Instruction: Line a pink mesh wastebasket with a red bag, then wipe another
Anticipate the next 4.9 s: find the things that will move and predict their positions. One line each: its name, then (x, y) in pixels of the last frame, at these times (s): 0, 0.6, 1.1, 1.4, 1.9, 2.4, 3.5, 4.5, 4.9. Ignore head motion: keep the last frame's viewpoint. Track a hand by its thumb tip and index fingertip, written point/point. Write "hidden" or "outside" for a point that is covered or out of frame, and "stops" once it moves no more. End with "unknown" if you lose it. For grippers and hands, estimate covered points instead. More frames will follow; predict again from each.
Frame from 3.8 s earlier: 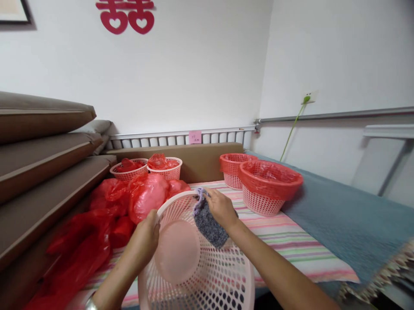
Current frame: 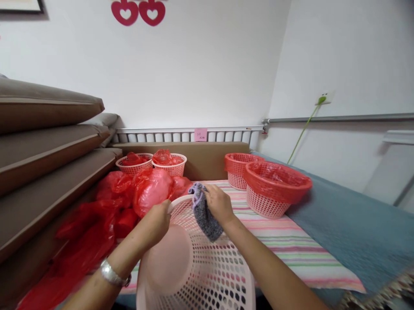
gray cleaning cloth: (205, 214) (211, 187) (200, 200) (192, 203) (187, 202) (223, 234) (224, 234) (209, 222) (223, 247)
left hand: (174, 210)/(178, 213) (174, 212)/(178, 212) (171, 208)/(172, 213) (171, 209)/(172, 213) (171, 214)/(174, 212) (167, 213)/(168, 218) (165, 218)/(168, 220) unknown
right hand: (204, 189)/(200, 185) (210, 177)/(213, 167) (205, 196)/(195, 184) (197, 217)/(189, 187) (180, 212)/(177, 191) (217, 217)/(222, 204) (215, 215)/(219, 207) (203, 211)/(205, 198) (220, 224)/(224, 213)

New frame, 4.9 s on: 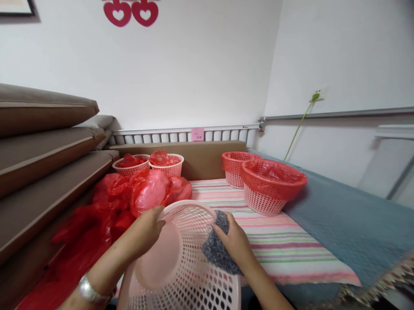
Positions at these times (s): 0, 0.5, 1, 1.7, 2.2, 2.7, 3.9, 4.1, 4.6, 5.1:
pink mesh wastebasket: (179, 262) (169, 261) (164, 261) (168, 261) (171, 263) (170, 263) (178, 264) (175, 260) (178, 266) (171, 261)
gray cleaning cloth: (219, 246) (185, 212) (208, 240) (200, 225) (187, 218) (217, 261) (186, 220) (213, 235) (204, 221) (214, 245)
left hand: (165, 219)/(170, 219) (153, 219)/(155, 220) (146, 215)/(145, 218) (160, 216)/(165, 214) (155, 221)/(164, 214) (157, 220)/(163, 215) (158, 226)/(164, 215) (152, 225)/(156, 214) (157, 229)/(162, 217) (147, 219)/(152, 211)
right hand: (215, 223)/(219, 211) (174, 203)/(176, 189) (203, 215)/(205, 208) (192, 210)/(191, 195) (175, 201)/(178, 192) (220, 231)/(221, 224) (181, 191)/(179, 189) (211, 201)/(209, 202) (202, 195)/(201, 192) (216, 211)/(214, 212)

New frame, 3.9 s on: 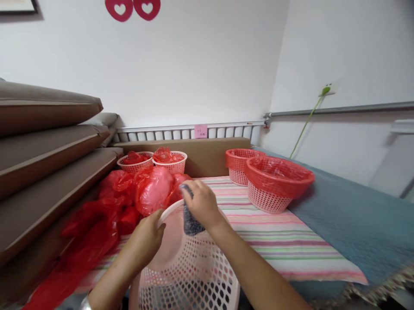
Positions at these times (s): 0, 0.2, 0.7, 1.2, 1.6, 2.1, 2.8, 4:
pink mesh wastebasket: (184, 260) (181, 256) (184, 261) (176, 257) (177, 256) (174, 258) (175, 255) (175, 260)
gray cleaning cloth: (191, 217) (217, 232) (209, 219) (219, 242) (219, 247) (219, 270) (206, 215) (250, 251)
left hand: (164, 222)/(169, 212) (158, 221)/(161, 211) (162, 226)/(167, 214) (153, 215)/(157, 208) (153, 215)/(156, 207) (151, 216)/(156, 209) (150, 216)/(156, 207) (150, 218)/(156, 210)
right hand: (186, 189)/(184, 186) (216, 199)/(213, 200) (207, 192)/(205, 190) (220, 209)/(219, 210) (223, 222)/(230, 206) (226, 277)/(229, 239) (212, 214)/(210, 192) (258, 261)/(258, 232)

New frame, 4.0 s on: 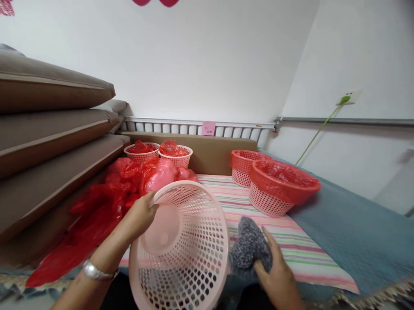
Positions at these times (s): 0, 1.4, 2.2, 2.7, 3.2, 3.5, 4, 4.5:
pink mesh wastebasket: (179, 245) (176, 226) (178, 227) (180, 230) (187, 242) (194, 247) (194, 243) (181, 236)
gray cleaning cloth: (250, 245) (211, 272) (200, 275) (218, 257) (222, 262) (196, 207) (218, 202) (211, 217)
left hand: (158, 203)/(164, 198) (156, 191)/(155, 192) (156, 191)/(156, 192) (156, 192)/(158, 190) (165, 201)/(169, 195) (178, 204)/(181, 200) (177, 214)/(184, 205) (184, 242)/(195, 221)
right hand: (256, 255)/(259, 229) (220, 288)/(215, 260) (208, 301)/(202, 267) (224, 264)/(218, 245) (227, 267)/(219, 248) (198, 218)/(200, 193) (220, 195)/(219, 188) (213, 214)/(213, 200)

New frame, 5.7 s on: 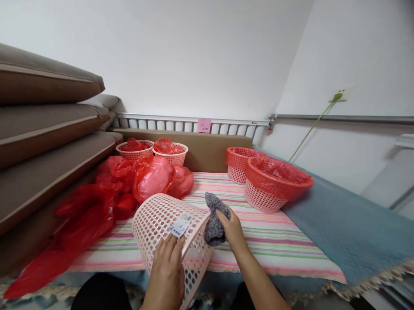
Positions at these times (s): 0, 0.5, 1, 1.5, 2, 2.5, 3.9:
gray cleaning cloth: (216, 220) (195, 234) (217, 222) (214, 221) (192, 233) (210, 229) (205, 221)
left hand: (172, 262)/(185, 238) (169, 264)/(182, 239) (165, 272)/(178, 250) (160, 258)/(158, 239) (185, 239)/(202, 222) (169, 263)/(193, 235) (165, 242)/(182, 223)
right hand: (217, 209)/(216, 204) (198, 240)/(201, 218) (218, 212)/(218, 206) (215, 216)/(216, 206) (196, 243)/(199, 219) (211, 234)/(214, 218) (205, 226)/(207, 209)

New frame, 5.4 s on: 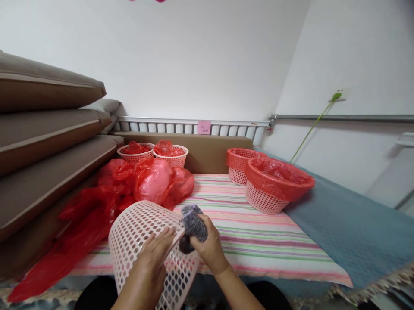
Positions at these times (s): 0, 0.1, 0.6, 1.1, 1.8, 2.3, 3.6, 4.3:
pink mesh wastebasket: (154, 250) (151, 250) (174, 250) (170, 250) (159, 247) stops
gray cleaning cloth: (193, 226) (197, 226) (197, 221) (192, 220) (175, 234) (200, 222) (192, 225) (198, 220)
left hand: (156, 263)/(176, 235) (155, 264)/(173, 238) (160, 250)/(182, 221) (154, 260)/(172, 229) (159, 250)/(181, 227) (153, 267)/(172, 238) (151, 253)/(172, 229) (154, 258)/(169, 234)
right hand: (194, 235)/(194, 217) (197, 229)/(197, 216) (201, 230)/(198, 209) (196, 229)/(195, 209) (182, 250)/(179, 224) (201, 227)/(203, 215) (195, 233)/(196, 214) (199, 225)/(201, 212)

